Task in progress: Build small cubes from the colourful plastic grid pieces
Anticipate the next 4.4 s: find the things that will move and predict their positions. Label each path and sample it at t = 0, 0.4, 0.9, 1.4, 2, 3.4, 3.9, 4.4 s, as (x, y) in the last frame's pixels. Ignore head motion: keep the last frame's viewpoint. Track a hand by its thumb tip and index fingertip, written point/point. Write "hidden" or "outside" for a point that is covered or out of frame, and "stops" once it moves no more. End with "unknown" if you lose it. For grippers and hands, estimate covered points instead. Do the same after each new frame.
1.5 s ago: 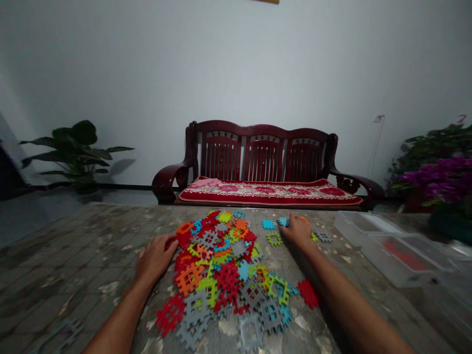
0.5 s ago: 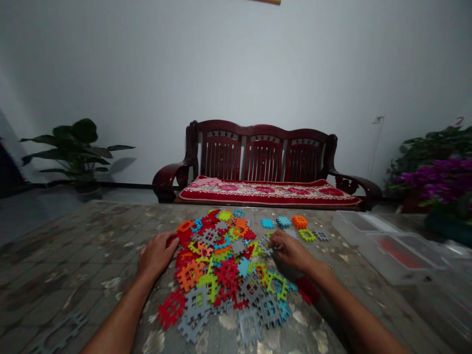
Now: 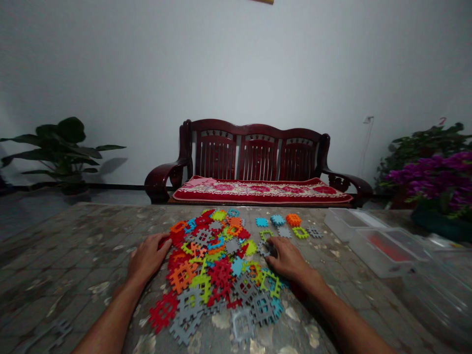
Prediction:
grey plastic grid piece: (264, 249) (264, 249) (287, 229) stops
right hand: (269, 258)/(266, 245) (270, 258)/(266, 242) (289, 233)/(292, 227) (285, 233)/(287, 225) (284, 236)/(285, 230) (285, 236)/(289, 227) (273, 242)/(271, 237) (252, 273)/(253, 267)

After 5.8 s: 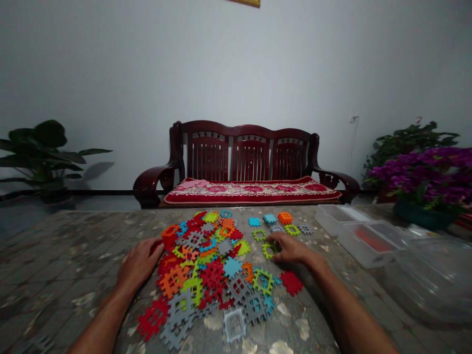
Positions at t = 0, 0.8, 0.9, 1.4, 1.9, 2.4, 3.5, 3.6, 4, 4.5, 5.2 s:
lime green square frame piece: (271, 250) (271, 251) (270, 250) (293, 227) stops
lime green solid square piece: (243, 248) (243, 248) (243, 248) (243, 248) (243, 248) (243, 248) (243, 248) (243, 248) (246, 250) (263, 249) (264, 254)
right hand: (276, 260)/(265, 243) (281, 259)/(271, 250) (279, 257)/(269, 247) (297, 231)/(299, 224) (294, 231)/(298, 224) (292, 232)/(297, 222) (257, 251)/(248, 238) (250, 255)/(240, 241) (252, 258)/(242, 239) (273, 249)/(262, 247) (273, 263)/(266, 247)

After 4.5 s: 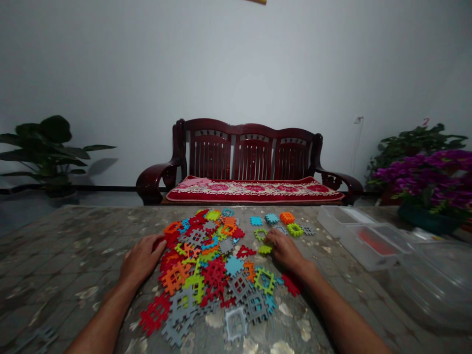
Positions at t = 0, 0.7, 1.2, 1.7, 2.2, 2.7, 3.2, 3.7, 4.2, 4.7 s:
lime green solid square piece: (265, 249) (266, 253) (268, 249) (270, 249) (287, 227) (295, 227) stops
right hand: (274, 249)/(264, 246) (275, 263)/(267, 246) (277, 257)/(268, 239) (279, 258)/(270, 239) (290, 235)/(289, 218) (300, 231)/(304, 218) (297, 231)/(302, 219) (308, 228)/(308, 220) (307, 233)/(305, 229) (313, 231)/(309, 224)

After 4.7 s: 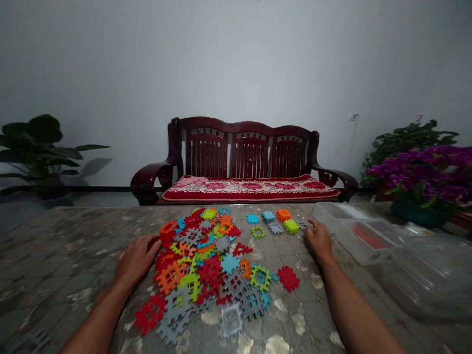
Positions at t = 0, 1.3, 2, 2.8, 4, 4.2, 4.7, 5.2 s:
grey lattice square piece: (235, 283) (247, 247) (259, 244) (260, 247) (303, 221) stops
right hand: (308, 227)/(305, 220) (254, 247)/(256, 246) (268, 251)/(263, 240) (271, 254)/(262, 241) (304, 226)/(309, 220) (304, 226)/(309, 221) (307, 224)/(309, 219) (254, 247)/(251, 244)

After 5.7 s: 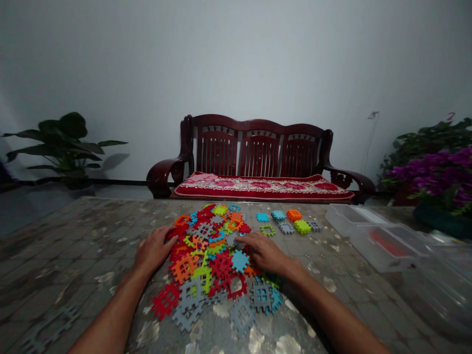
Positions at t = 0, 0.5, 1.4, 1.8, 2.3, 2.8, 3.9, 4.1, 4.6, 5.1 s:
grey solid square piece: (234, 240) (259, 236) (277, 243) (309, 217) (316, 222) stops
grey lattice square piece: (260, 295) (260, 295) (260, 295) (260, 295) (260, 295) (260, 295) (260, 295) (256, 282) (255, 280) (256, 267)
lime green square frame piece: (271, 277) (271, 277) (271, 277) (271, 277) (271, 277) (271, 277) (269, 277) (271, 271) (271, 265) (272, 259)
right hand: (256, 254)/(235, 242) (268, 234)/(267, 239) (284, 251)/(279, 238) (310, 225)/(315, 213) (321, 229)/(324, 216) (317, 227)/(324, 217) (274, 330)/(256, 261) (267, 294)/(258, 255) (268, 285)/(256, 266) (264, 267)/(259, 266)

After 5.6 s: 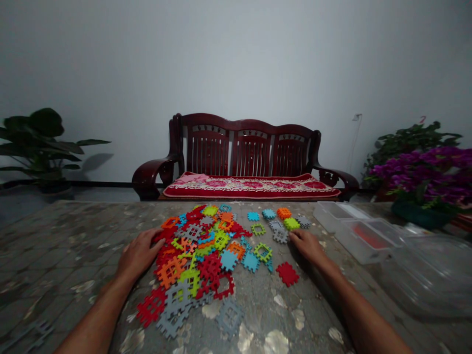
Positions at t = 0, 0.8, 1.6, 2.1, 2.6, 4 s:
grey lattice square piece: (280, 235) (279, 234) (303, 219) stops
lime green square frame piece: (263, 253) (263, 253) (263, 253) (263, 253) (262, 252) (264, 240)
right hand: (290, 234)/(288, 241) (284, 243)/(282, 233) (306, 223)/(309, 220) (304, 222)/(308, 220) (268, 248)/(263, 234) (270, 248)/(266, 233)

